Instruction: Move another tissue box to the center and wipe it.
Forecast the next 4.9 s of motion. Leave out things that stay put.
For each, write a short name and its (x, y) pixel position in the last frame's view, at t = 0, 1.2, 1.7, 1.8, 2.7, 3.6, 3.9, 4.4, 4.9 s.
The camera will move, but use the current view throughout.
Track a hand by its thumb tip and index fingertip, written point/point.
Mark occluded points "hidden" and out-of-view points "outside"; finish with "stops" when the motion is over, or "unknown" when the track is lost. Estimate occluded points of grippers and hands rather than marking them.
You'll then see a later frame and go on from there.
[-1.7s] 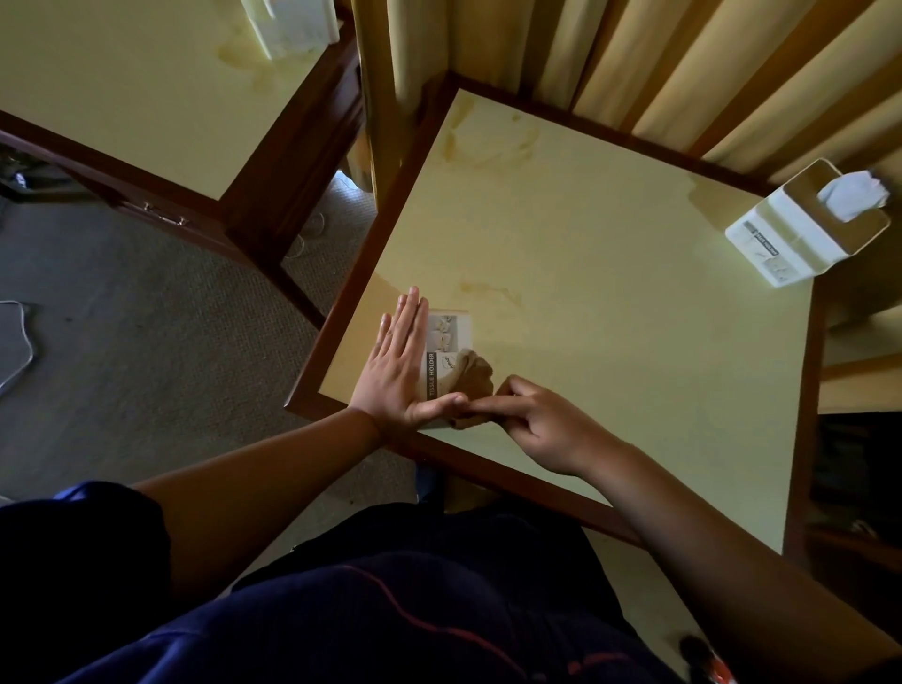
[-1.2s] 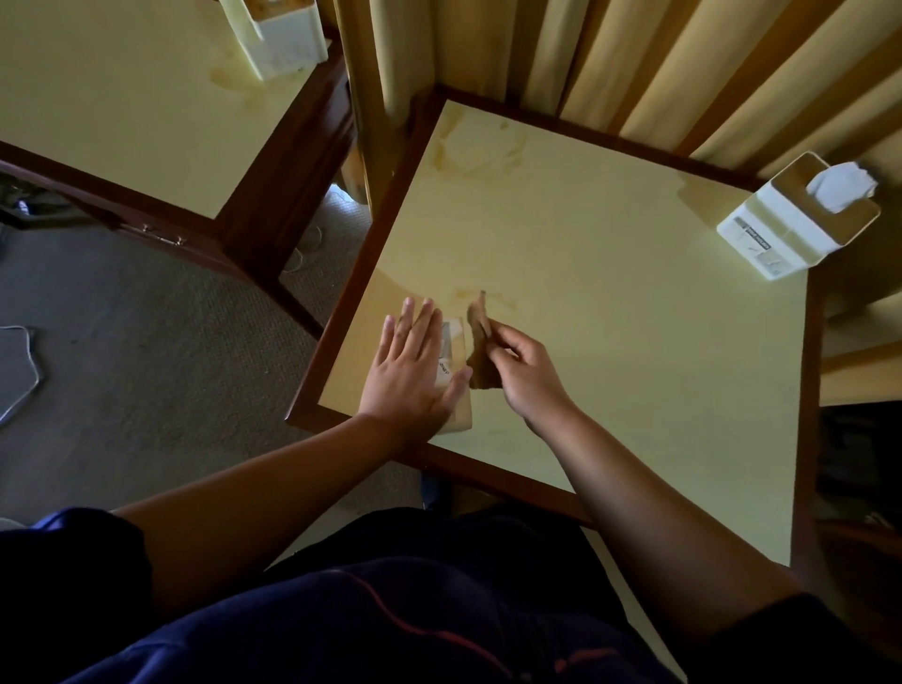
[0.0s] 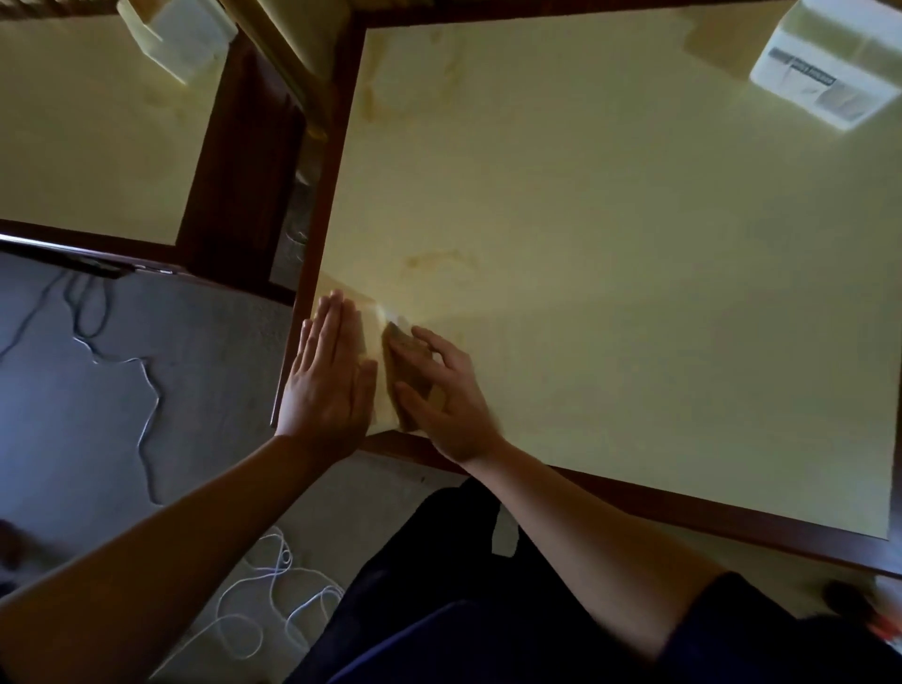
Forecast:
folded brown cloth: (409, 375) (397, 368) (414, 350) (415, 369) (414, 384) (393, 368) (406, 328) (399, 399) (452, 383)
right hand: (398, 379)/(398, 336) (390, 388)/(394, 340) (404, 356)/(408, 319) (407, 380)/(412, 342) (406, 398)/(410, 356) (386, 383)/(388, 335) (399, 326)/(398, 294) (368, 428)/(396, 364) (462, 380)/(452, 359)

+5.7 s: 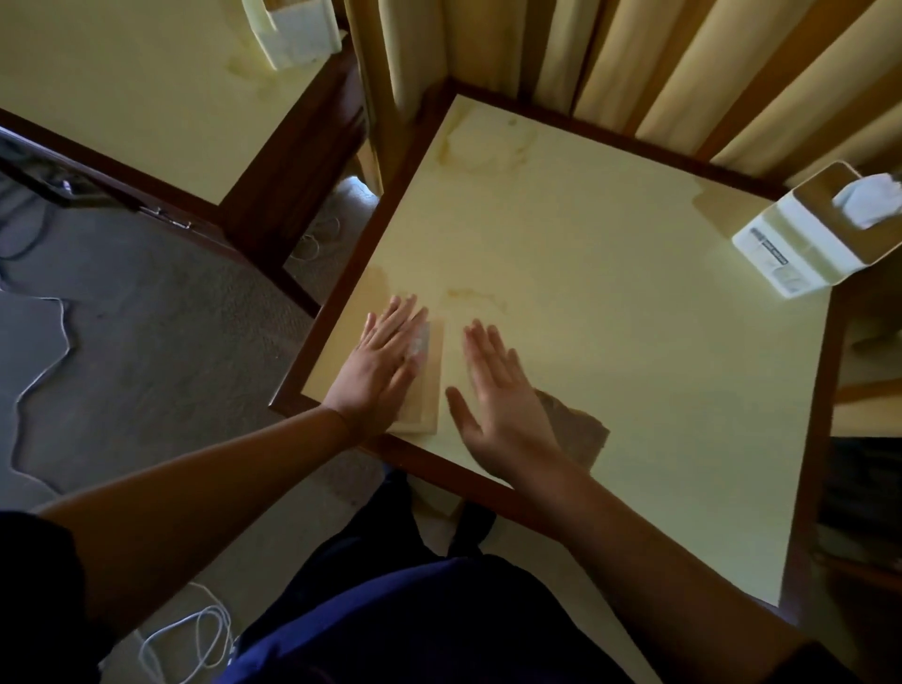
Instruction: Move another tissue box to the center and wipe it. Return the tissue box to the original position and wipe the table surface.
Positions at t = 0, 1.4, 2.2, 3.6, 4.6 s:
white tissue box with wooden lid: (406, 374) (587, 325) (608, 317) stops
folded brown cloth: (568, 432) (568, 432) (556, 434) (393, 234) (416, 274)
left hand: (419, 347)/(420, 305) (591, 273)/(554, 298) (405, 364)/(397, 331) (349, 331)/(340, 293) (352, 333)/(344, 296)
right hand: (447, 388)/(469, 326) (630, 365)/(660, 319) (556, 449)/(544, 411) (371, 243)/(389, 210) (396, 285)/(420, 255)

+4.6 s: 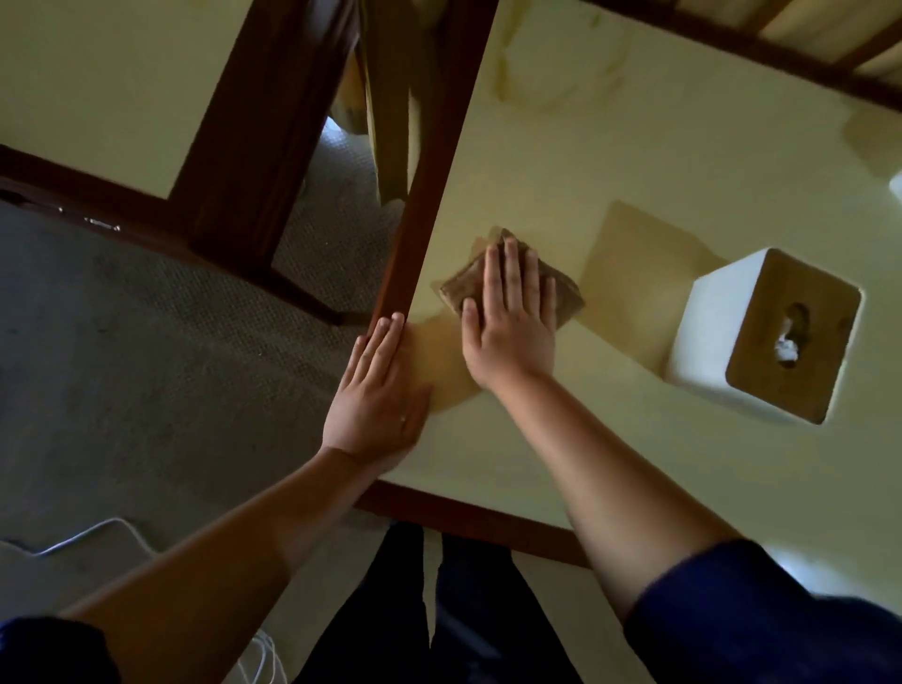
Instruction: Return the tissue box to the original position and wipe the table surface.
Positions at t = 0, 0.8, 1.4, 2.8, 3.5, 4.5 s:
folded brown cloth: (510, 288) (496, 107) (504, 18) (583, 125) (576, 59) (611, 417)
left hand: (425, 382)/(400, 325) (472, 260)/(449, 197) (496, 209)/(467, 142) (498, 205)/(466, 139) (491, 207)/(467, 138) (491, 382)/(492, 312)
right hand: (472, 300)/(498, 249) (457, 117)/(472, 64) (460, 15)/outside (547, 129)/(568, 77) (539, 56)/(565, 10) (580, 413)/(623, 375)

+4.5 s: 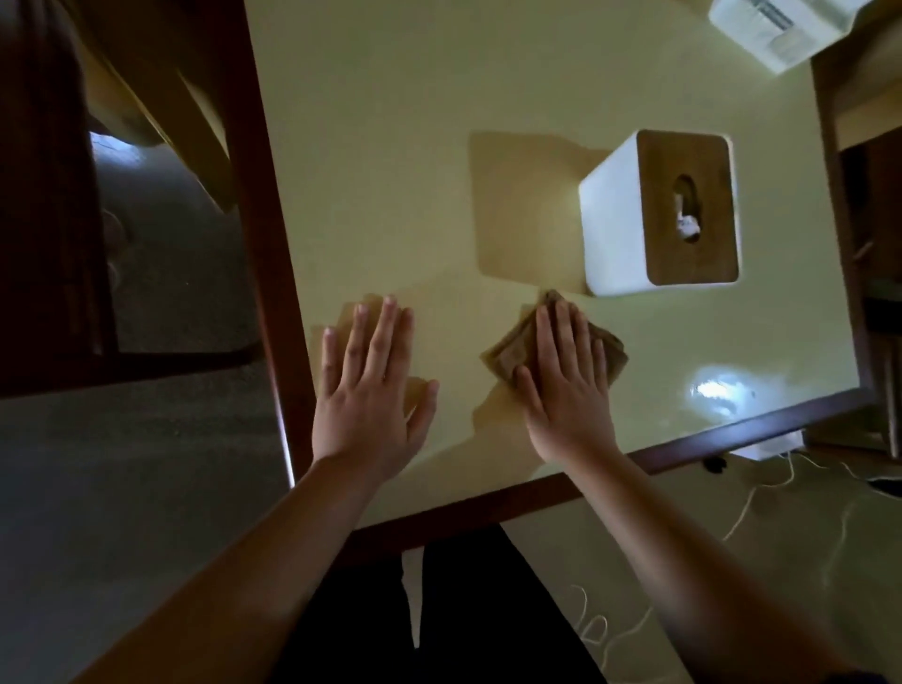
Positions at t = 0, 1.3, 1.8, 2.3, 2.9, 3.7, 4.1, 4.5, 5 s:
white tissue box with wooden lid: (662, 212) (640, 236) (654, 294) (640, 296) (628, 300) (614, 294) (590, 270) (442, 151) (332, 3)
folded brown cloth: (555, 354) (596, 419) stops
left hand: (429, 380)/(397, 308) (672, 329)/(625, 272) (748, 279)/(700, 263) (741, 265)/(726, 304) (780, 274)/(744, 268) (763, 344)/(675, 225) (692, 329)/(622, 195) (476, 162)/outside outside
right hand: (526, 366)/(550, 311) (733, 194)/(725, 152) (775, 284)/(797, 275) (777, 282)/(780, 246) (758, 273)/(746, 268) (792, 327)/(773, 188) (757, 294)/(741, 145) (557, 123)/outside outside

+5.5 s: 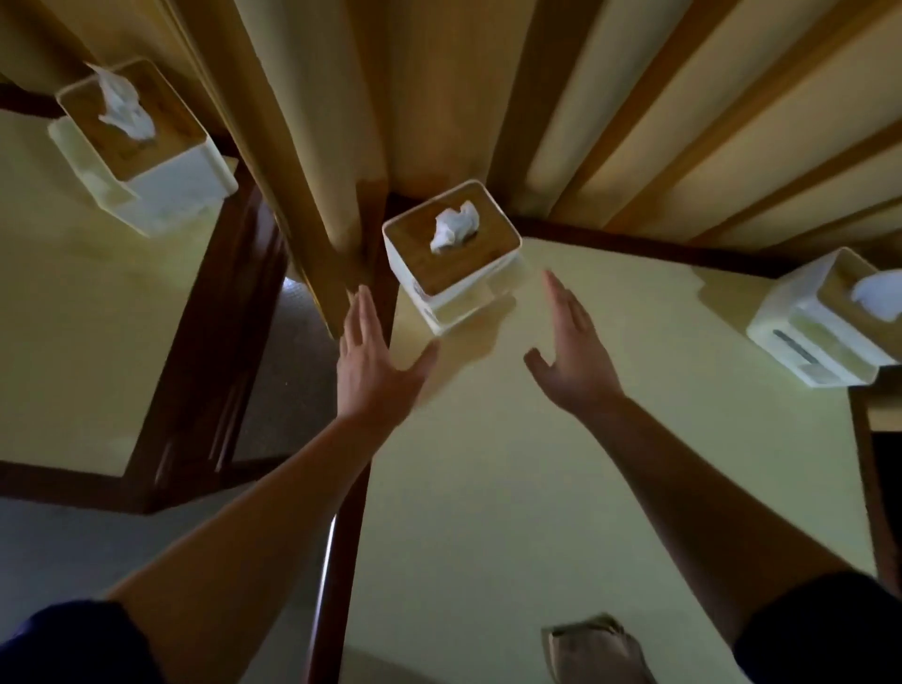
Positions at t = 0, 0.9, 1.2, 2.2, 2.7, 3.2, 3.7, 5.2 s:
folded brown cloth: (596, 654) (557, 595) (640, 528) (623, 587) (671, 664) (579, 662) outside outside
left hand: (444, 343)/(361, 287) (475, 637)/(446, 564) (474, 638)/(447, 569) (467, 635)/(446, 570) (466, 638)/(446, 572) (462, 640)/(448, 574) (455, 634)/(446, 571) outside
right hand: (527, 352)/(554, 277) (544, 644)/(544, 584) (624, 574)/(637, 521) (585, 611)/(626, 573) outside/(674, 649) outside/(575, 643) outside outside

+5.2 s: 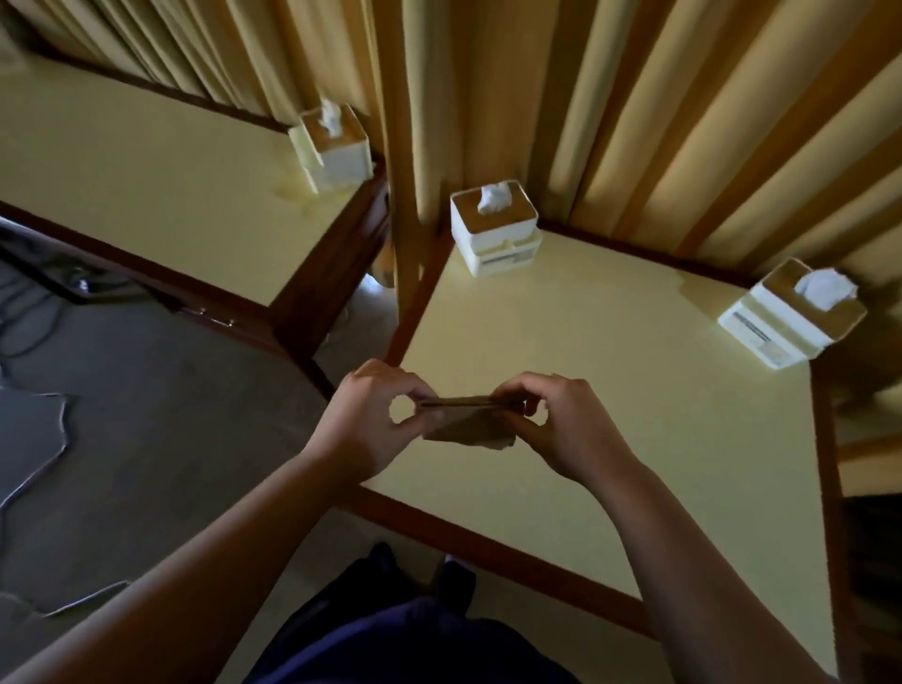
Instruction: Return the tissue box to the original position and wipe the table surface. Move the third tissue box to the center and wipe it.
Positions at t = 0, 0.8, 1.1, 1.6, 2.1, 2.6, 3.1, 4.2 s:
folded brown cloth: (469, 420) (110, 163) outside (20, 4) (86, 65) (100, 244) (131, 236) (131, 236)
left hand: (439, 413)/(438, 411) outside outside outside outside (31, 175)/(23, 163) (107, 148)/(122, 148) (299, 114)/(315, 114)
right hand: (502, 414)/(491, 402) outside/(13, 43) outside outside (42, 7)/outside (67, 188)/(75, 185) (110, 154)/(148, 149) (305, 128)/(334, 140)

